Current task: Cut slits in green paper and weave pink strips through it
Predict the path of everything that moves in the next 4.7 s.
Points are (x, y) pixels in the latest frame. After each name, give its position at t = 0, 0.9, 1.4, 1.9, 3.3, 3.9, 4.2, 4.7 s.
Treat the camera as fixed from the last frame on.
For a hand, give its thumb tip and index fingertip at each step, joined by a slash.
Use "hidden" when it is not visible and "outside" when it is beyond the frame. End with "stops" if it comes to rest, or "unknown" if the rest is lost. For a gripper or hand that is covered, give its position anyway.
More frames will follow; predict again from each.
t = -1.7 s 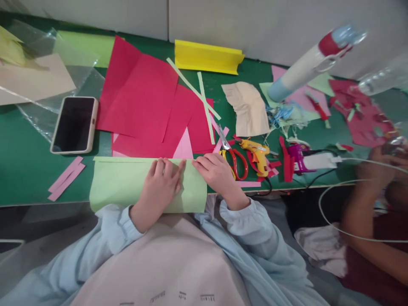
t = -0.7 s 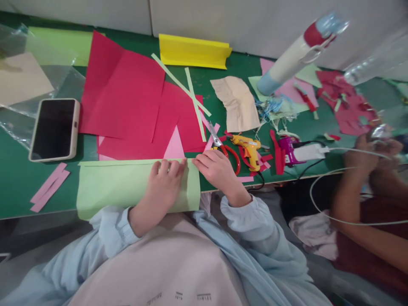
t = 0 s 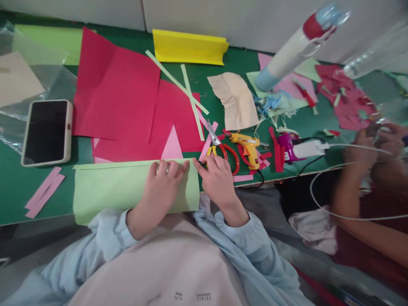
left hand: (175, 176)/(186, 162) (175, 177)/(186, 162) (166, 177)/(175, 160) (139, 180)/(151, 162) (118, 187)/(126, 167) (107, 185)/(95, 165) (105, 185)/(93, 164) (110, 185)/(112, 164)
right hand: (200, 168)/(192, 160) (196, 170)/(189, 160) (193, 172)/(188, 159) (189, 175)/(183, 160) (156, 177)/(152, 161) (135, 182)/(134, 163) (135, 182)/(133, 163) (112, 185)/(116, 162)

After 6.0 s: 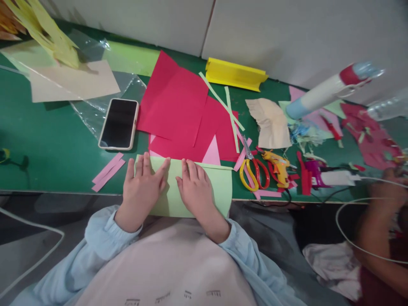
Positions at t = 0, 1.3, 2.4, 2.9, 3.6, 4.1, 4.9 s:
left hand: (162, 177)/(168, 159) (162, 176)/(168, 158) (163, 180)/(169, 164) (167, 178)/(175, 162) (167, 177)/(175, 163) (186, 176)/(188, 166) (196, 176)/(206, 164)
right hand: (178, 177)/(183, 160) (217, 182)/(221, 167) (208, 168)/(202, 165) (208, 168)/(203, 169) (207, 168)/(205, 169) (207, 173)/(202, 169) (226, 170)/(222, 169)

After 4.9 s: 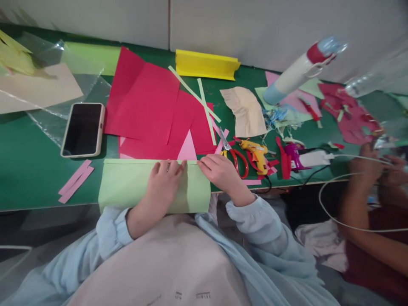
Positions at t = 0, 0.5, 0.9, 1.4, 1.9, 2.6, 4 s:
left hand: (173, 174)/(183, 161) (180, 175)/(187, 162) (183, 174)/(191, 161) (182, 174)/(192, 161) (182, 175)/(193, 161) (164, 174)/(175, 159) (105, 179)/(108, 160)
right hand: (202, 164)/(200, 164) (201, 165)/(199, 166) (202, 175)/(196, 163) (209, 177)/(206, 163) (207, 176)/(205, 161) (202, 177)/(198, 162) (205, 179)/(200, 162)

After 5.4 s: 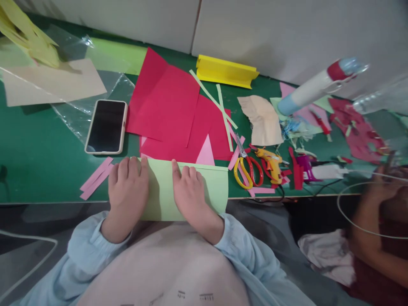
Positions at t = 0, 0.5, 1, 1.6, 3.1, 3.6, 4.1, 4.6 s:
light green paper sheet with folded edge: (174, 190) (174, 191) (177, 193) (177, 192) (172, 195) (172, 196) (175, 200) (176, 204)
left hand: (142, 174)/(146, 157) (144, 173)/(147, 157) (144, 173)/(145, 156) (141, 178)/(147, 161) (136, 169)/(140, 157) (131, 167)/(132, 162) (133, 170)/(129, 169) (142, 179)/(136, 172)
right hand: (181, 178)/(174, 161) (217, 184)/(209, 167) (233, 188)/(227, 169) (227, 188)/(221, 174) (191, 183)/(183, 172) (191, 186)/(183, 173) (192, 178)/(189, 179) (152, 178)/(152, 164)

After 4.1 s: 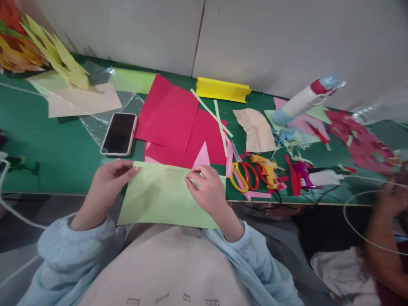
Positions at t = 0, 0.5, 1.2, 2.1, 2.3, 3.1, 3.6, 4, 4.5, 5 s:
light green paper sheet with folded edge: (173, 196) (171, 196) (165, 195) (169, 193) (165, 194) (168, 186) (173, 181) stops
left hand: (138, 167)/(135, 167) (144, 171)/(140, 167) (139, 168)/(138, 164) (125, 158)/(126, 166) (117, 156)/(119, 163) (122, 155)/(125, 158) (130, 151)/(129, 151) (130, 150)/(128, 146) (126, 154)/(126, 150) (166, 173)/(169, 170)
right hand: (189, 178)/(187, 179) (152, 172)/(153, 161) (159, 160)/(155, 161) (192, 173)/(184, 168) (203, 172)/(195, 170) (217, 167)/(217, 171) (220, 160)/(218, 161) stops

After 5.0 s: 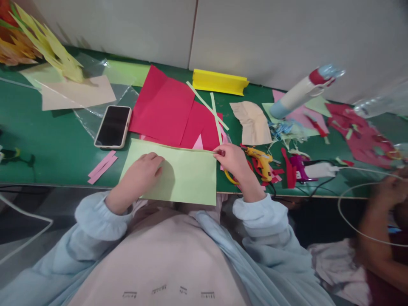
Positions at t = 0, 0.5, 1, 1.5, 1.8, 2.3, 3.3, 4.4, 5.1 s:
left hand: (160, 166)/(164, 162) (166, 167)/(170, 147) (166, 166)/(169, 148) (160, 155)/(146, 141) (176, 160)/(171, 146) (178, 162)/(177, 147) (177, 162)/(176, 147) (190, 163)/(193, 149) (189, 164)/(193, 150)
right hand: (215, 155)/(213, 154) (199, 152)/(193, 152) (201, 154)/(197, 155) (201, 155)/(196, 155) (201, 155)/(197, 154) (203, 155)/(200, 156) (203, 156)/(201, 158) (199, 166)/(198, 154) (206, 155)/(202, 157)

